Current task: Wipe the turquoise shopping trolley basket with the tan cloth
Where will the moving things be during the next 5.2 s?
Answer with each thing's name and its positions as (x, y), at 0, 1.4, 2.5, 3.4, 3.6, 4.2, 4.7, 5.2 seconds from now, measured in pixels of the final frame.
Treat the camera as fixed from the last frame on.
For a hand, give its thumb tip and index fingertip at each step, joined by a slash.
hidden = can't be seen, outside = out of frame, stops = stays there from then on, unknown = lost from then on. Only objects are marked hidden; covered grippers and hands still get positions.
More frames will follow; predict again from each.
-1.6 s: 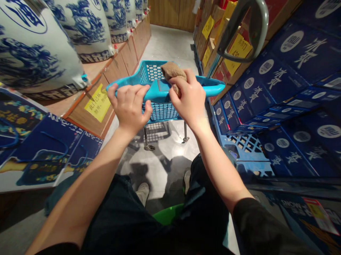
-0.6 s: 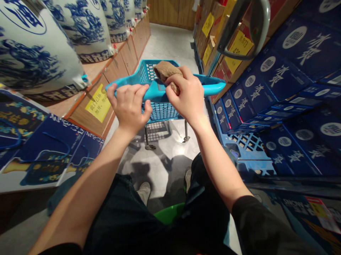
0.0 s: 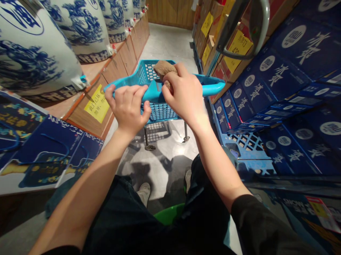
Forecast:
tan cloth: (165, 69) (177, 68) (159, 76) (166, 74) (172, 75) (164, 81) (156, 83) (152, 83)
right hand: (161, 83)/(160, 86) (174, 81)/(170, 82) (158, 94)/(153, 89) (167, 95)/(159, 82) (169, 96)/(161, 83) (168, 99)/(159, 89) (160, 101)/(149, 91) (159, 99)/(147, 92)

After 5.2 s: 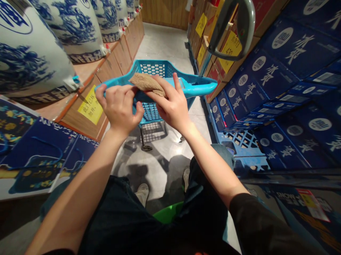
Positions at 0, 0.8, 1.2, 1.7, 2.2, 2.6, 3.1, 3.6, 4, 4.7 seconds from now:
tan cloth: (148, 84) (158, 80) (165, 78) (166, 78) (174, 75) (179, 74) (189, 72) (192, 72) (189, 75) (207, 72)
left hand: (143, 104)/(138, 90) (143, 104)/(140, 86) (141, 104)/(139, 87) (140, 104)/(140, 86) (140, 104)/(141, 87) (140, 104)/(140, 87) (140, 105)/(140, 86) (138, 105)/(137, 87) stops
right hand: (155, 99)/(143, 93) (163, 96)/(153, 89) (165, 94)/(157, 87) (167, 96)/(158, 87) (174, 91)/(166, 85) (179, 88)/(172, 83) (185, 88)/(179, 80) (190, 88)/(182, 82) (190, 91)/(182, 87) (202, 87)/(193, 81)

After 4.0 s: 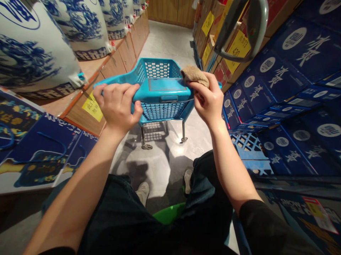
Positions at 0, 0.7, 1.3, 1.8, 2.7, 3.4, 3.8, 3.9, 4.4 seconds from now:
tan cloth: (195, 75) (214, 72) (192, 76) (192, 74) (203, 73) (207, 74) (203, 74) (190, 77) (201, 76)
right hand: (196, 92)/(188, 87) (207, 88)/(199, 81) (194, 93)/(186, 84) (190, 89)/(184, 82) (200, 86)/(194, 83) (203, 88)/(196, 83) (197, 91)/(189, 82) (188, 96)/(179, 85) (201, 92)/(191, 85)

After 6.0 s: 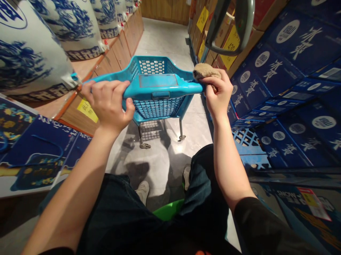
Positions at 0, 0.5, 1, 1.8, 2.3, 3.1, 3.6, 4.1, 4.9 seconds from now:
tan cloth: (207, 72) (208, 70) (202, 71) (192, 72) (189, 73) (191, 76) (184, 79) (189, 77) (182, 64)
right hand: (207, 82)/(200, 81) (208, 78)/(202, 80) (204, 80)/(197, 84) (190, 88)/(181, 81) (189, 88)/(180, 86) (192, 89)/(183, 90) (186, 91)/(178, 90) (189, 91)/(181, 90) (178, 77)/(175, 77)

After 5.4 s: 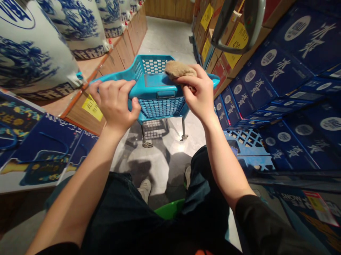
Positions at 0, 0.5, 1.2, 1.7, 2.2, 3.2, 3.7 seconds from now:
tan cloth: (180, 70) (182, 77) (218, 66) (217, 62) (201, 75) (211, 70) (212, 70)
right hand: (182, 85)/(172, 82) (186, 90)/(178, 89) (210, 84)/(203, 78) (216, 72)/(209, 73) (198, 88)/(190, 87) (206, 86)/(198, 81) (207, 86)/(199, 81)

